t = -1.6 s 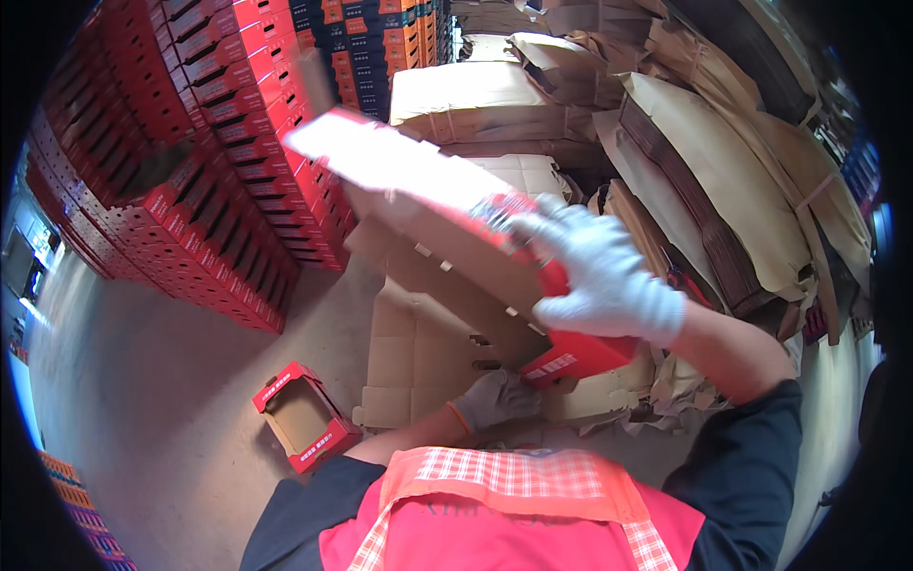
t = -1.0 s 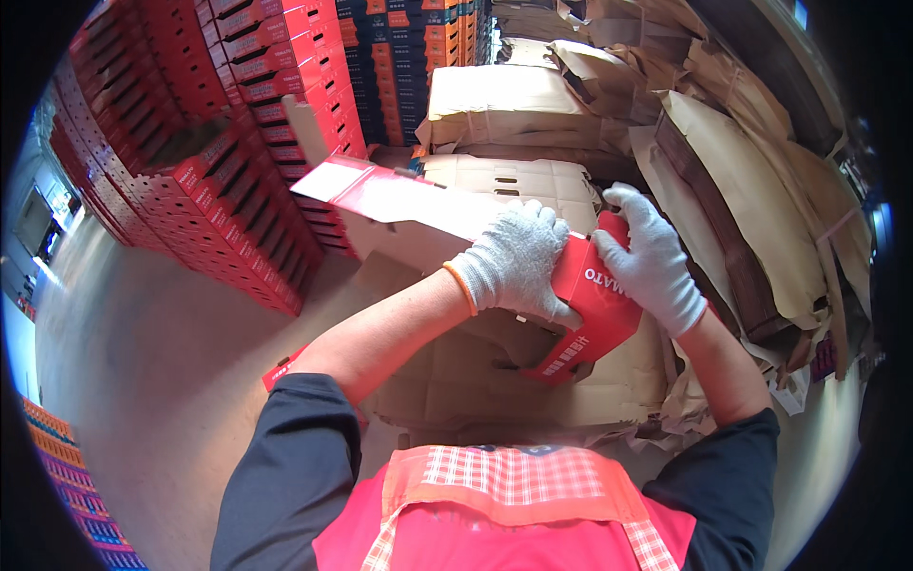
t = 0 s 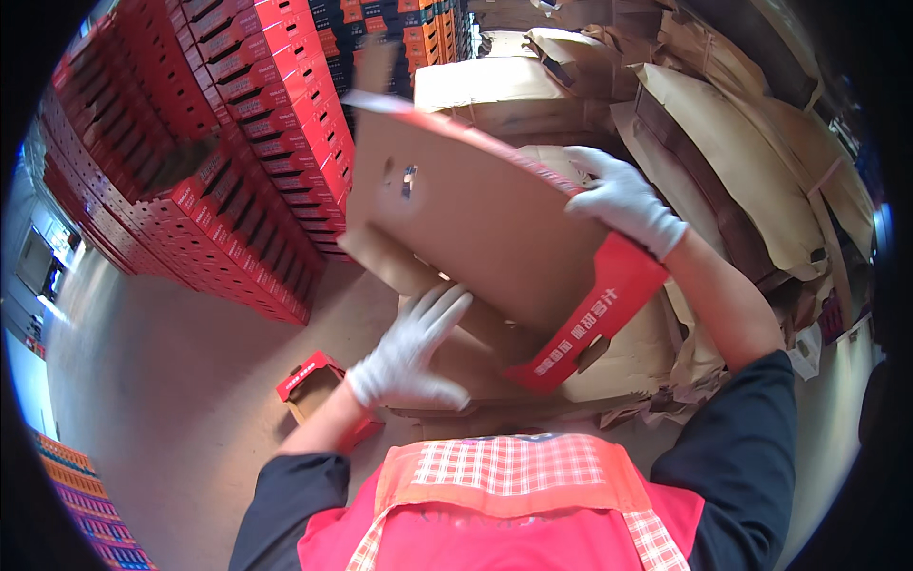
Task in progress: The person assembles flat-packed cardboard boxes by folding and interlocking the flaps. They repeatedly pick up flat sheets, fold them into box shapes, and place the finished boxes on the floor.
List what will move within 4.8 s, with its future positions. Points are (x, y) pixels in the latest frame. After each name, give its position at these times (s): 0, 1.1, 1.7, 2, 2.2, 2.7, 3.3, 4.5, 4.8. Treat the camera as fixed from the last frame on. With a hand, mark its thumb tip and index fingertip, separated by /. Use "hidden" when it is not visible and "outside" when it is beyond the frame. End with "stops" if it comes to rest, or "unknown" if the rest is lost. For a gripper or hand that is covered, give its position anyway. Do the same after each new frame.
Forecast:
red cardboard tomato box: (485, 243) (549, 210) (460, 236) (519, 290) (523, 305) (536, 297) (525, 281) (439, 283) (433, 282)
left hand: (464, 395)/(462, 295) (635, 340)/(600, 267) (589, 390)/(572, 315) (410, 323)/(420, 287) (407, 351)/(441, 323) (460, 390)/(461, 361) (449, 320)/(438, 296) (562, 307)/(523, 231) (555, 309)/(524, 231)
right hand: (577, 207)/(570, 165) (547, 266)/(547, 251) (499, 245)/(503, 230) (605, 271)/(600, 267) (605, 377)/(580, 356) (601, 374)/(604, 352) (590, 318)/(601, 294) (575, 202)/(585, 190) (561, 198)/(566, 195)

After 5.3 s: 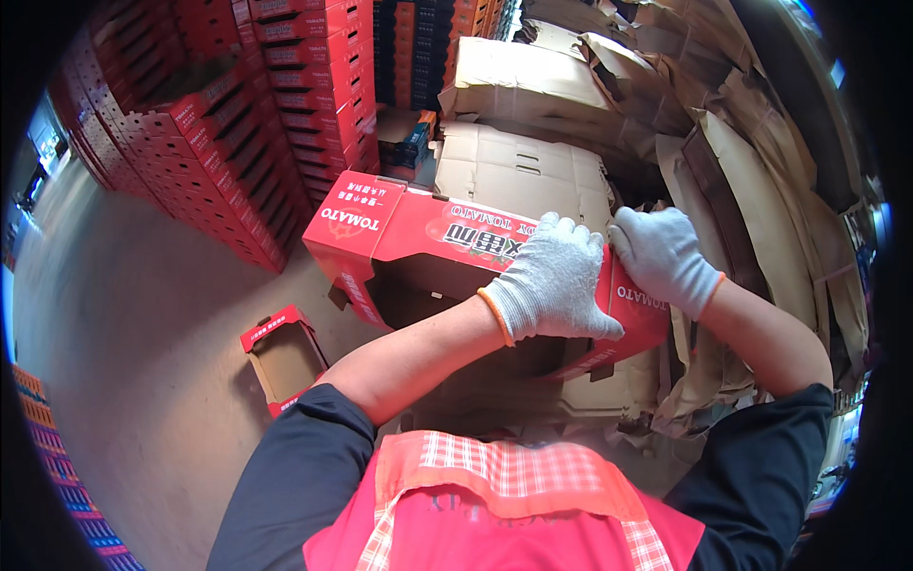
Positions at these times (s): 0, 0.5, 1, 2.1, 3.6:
red cardboard tomato box: (471, 278) (532, 326) (707, 324) (703, 325) (252, 351)
left hand: (611, 332)/(586, 256) (537, 220)/(541, 174) (559, 403)/(592, 317) (607, 373)/(608, 302) (337, 422)/(338, 410)
right hand: (609, 226)/(623, 230) (544, 264)/(531, 204) (585, 303)/(580, 305) (574, 252)/(566, 238) (317, 399)/(299, 384)

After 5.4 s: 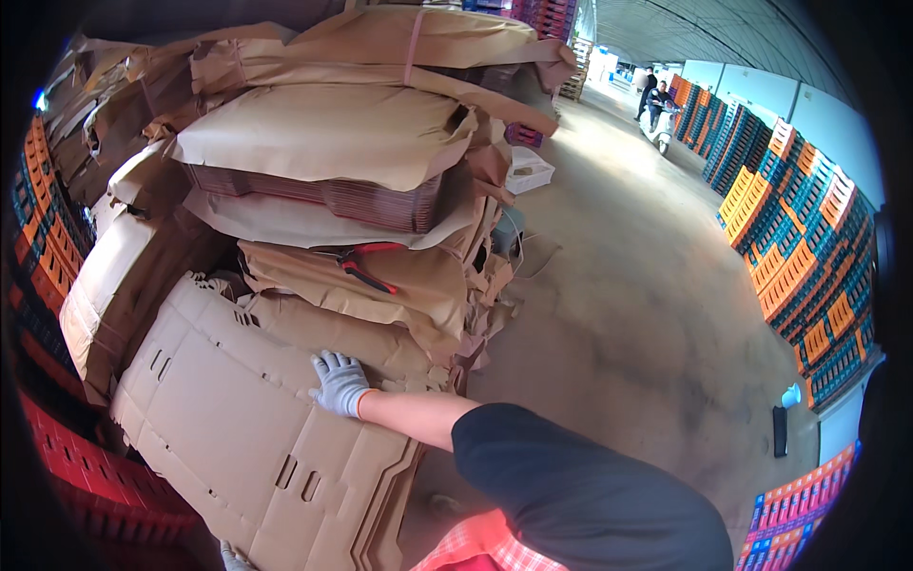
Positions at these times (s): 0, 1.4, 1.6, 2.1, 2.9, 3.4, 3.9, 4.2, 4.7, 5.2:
red cardboard tomato box: (250, 428) (249, 469) (237, 471) (291, 503) (194, 466) (193, 564) (188, 558) (191, 569) (206, 562) (181, 529)
left hand: (220, 533)/(224, 530) outside/(252, 551) (244, 534)/(233, 527) outside (313, 521)/(323, 514) (327, 529)/(190, 480) (275, 503)/(189, 465) (285, 518)/(204, 481) (285, 511)/(203, 479) outside
right hand: (313, 390)/(315, 355) (355, 394)/(331, 403) (315, 430)/(303, 424) (438, 522)/(430, 514) (248, 473)/(168, 413) (171, 427)/(164, 389) (183, 400)/(198, 386) (181, 428)/(206, 409) (178, 416)/(200, 404) (181, 452)/(144, 399)

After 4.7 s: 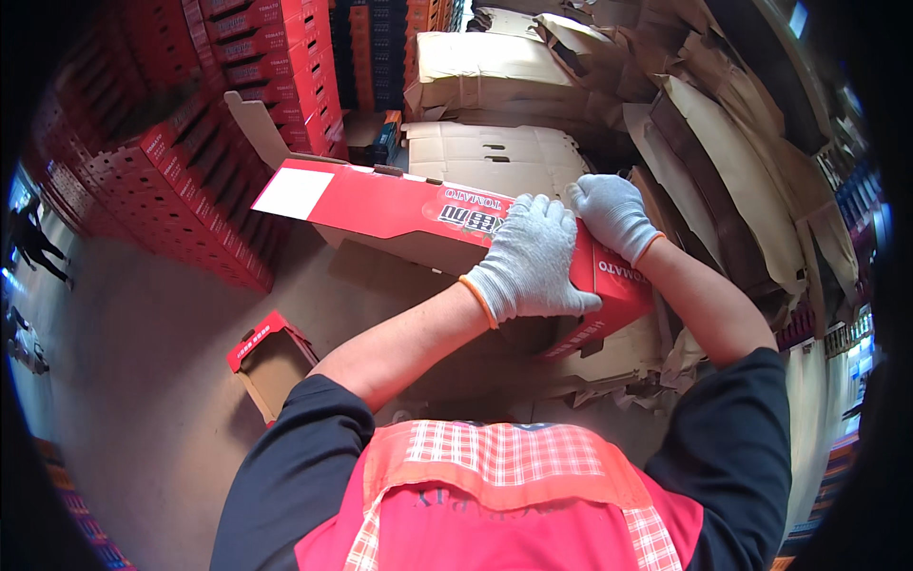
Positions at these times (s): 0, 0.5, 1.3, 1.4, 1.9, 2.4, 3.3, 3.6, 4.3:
red cardboard tomato box: (456, 250) (486, 219) (597, 216) (594, 215) (577, 200) (528, 199) (540, 278) (545, 282) (526, 277)
left hand: (592, 302)/(564, 230) (469, 364)/(479, 276) (608, 341)/(617, 240) (615, 342)/(608, 223) (619, 346)/(615, 276) (574, 355)/(538, 267) (451, 301)/(454, 291) (503, 283)/(476, 272) (436, 299)/(426, 275)
right hand: (574, 190)/(584, 204) (574, 205)/(572, 158) (666, 239)/(663, 214) (621, 261)/(629, 235) (555, 250)/(557, 242) (517, 172)/(514, 169) (580, 363)/(582, 319) (618, 293)/(629, 277) (580, 338)/(594, 303)

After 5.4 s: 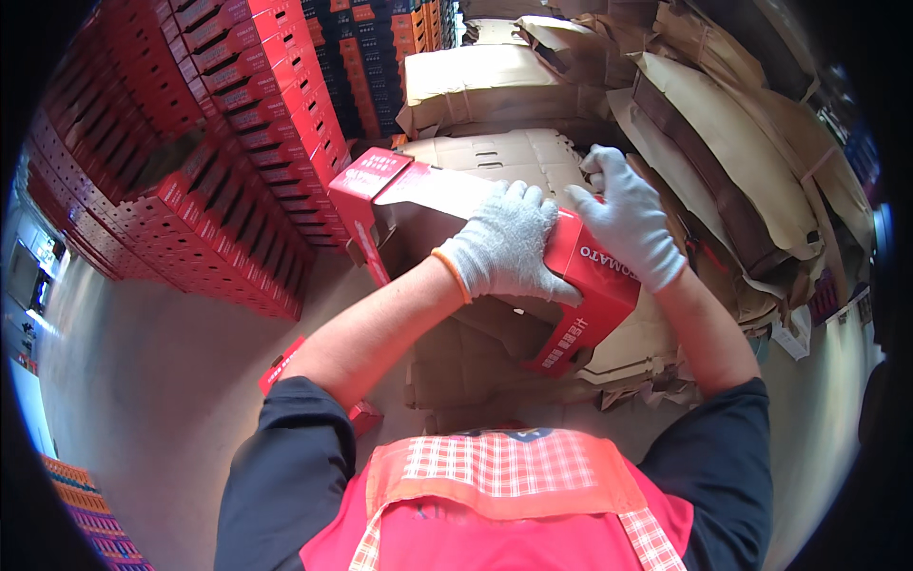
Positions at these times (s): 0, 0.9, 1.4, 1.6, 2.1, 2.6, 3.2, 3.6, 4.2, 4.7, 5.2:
red cardboard tomato box: (478, 257) (483, 258) (507, 251) (590, 237) (588, 212) (593, 212) (491, 250) (458, 278) (302, 319) (310, 389) (286, 390)
left hand: (568, 309)/(541, 218) (472, 180)/(482, 147) (481, 380)/(501, 284) (582, 353)/(614, 277) (641, 354)/(598, 241) (648, 341)/(609, 239) (439, 358)/(407, 302) (437, 403)/(405, 366) (367, 450)/(354, 437) (373, 447)/(369, 438) (392, 483)/(393, 470)
right hand: (570, 188)/(588, 167) (496, 276)/(494, 228) (560, 306)/(566, 310) (612, 247)/(610, 248) (600, 277)/(618, 268) (595, 258)/(566, 241) outside (511, 403)/(478, 339) (353, 387)/(321, 352) (344, 429)/(327, 415) (317, 439)/(304, 425)

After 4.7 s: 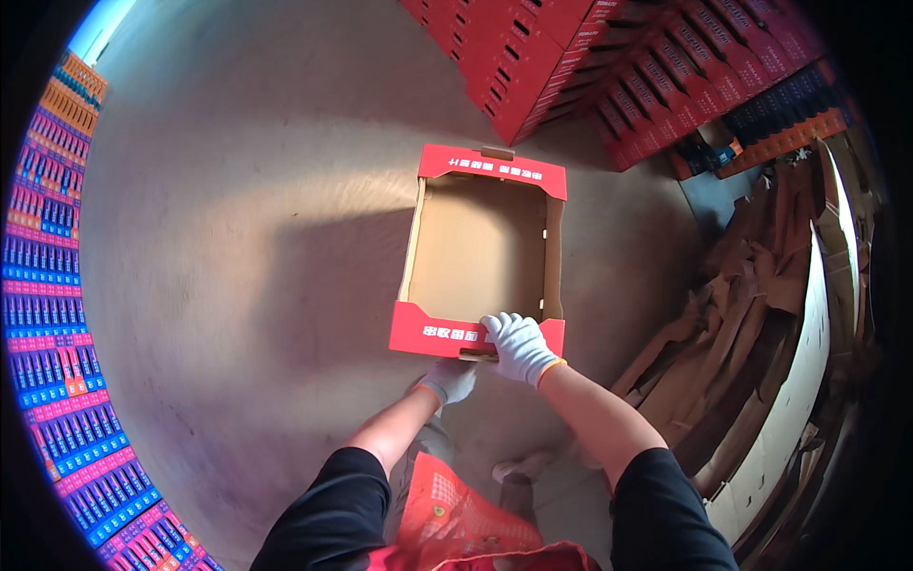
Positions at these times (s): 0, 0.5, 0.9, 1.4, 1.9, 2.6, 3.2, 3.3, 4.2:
red cardboard tomato box: (482, 254) (503, 258) (539, 279) stops
red cardboard tomato box: (778, 400) (778, 400) (778, 400) (750, 395) (743, 423) (776, 453) (770, 447) (763, 433) (811, 445)
left hand: (469, 380)/(472, 364) (464, 454)/(478, 442) (651, 440)/(656, 418) (761, 344)/(748, 338) (748, 415)/(766, 377) (787, 468)/(786, 464) (745, 471)/(775, 430) (744, 452)/(764, 405) unknown
right hand: (489, 361)/(486, 320) (463, 361)/(463, 323) (726, 479)/(731, 468) (746, 471)/(754, 473) (733, 477)/(756, 467) (774, 516)/(784, 512) (728, 538)/(759, 510) (746, 507)/(767, 489) unknown

